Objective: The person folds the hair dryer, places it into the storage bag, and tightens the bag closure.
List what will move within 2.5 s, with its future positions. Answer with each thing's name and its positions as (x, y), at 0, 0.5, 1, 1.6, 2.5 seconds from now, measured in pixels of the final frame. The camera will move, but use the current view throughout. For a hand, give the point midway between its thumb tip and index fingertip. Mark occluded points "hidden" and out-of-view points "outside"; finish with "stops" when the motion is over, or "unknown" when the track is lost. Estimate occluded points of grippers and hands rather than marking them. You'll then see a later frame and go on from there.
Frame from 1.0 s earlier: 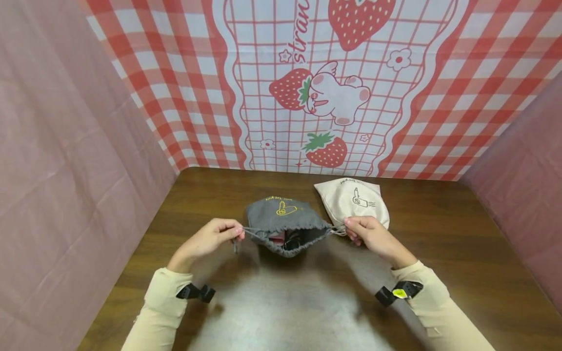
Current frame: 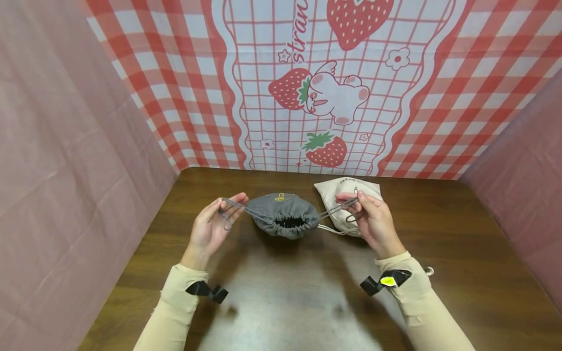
right hand: (363, 201) (362, 207) (370, 212) (368, 214) (355, 213)

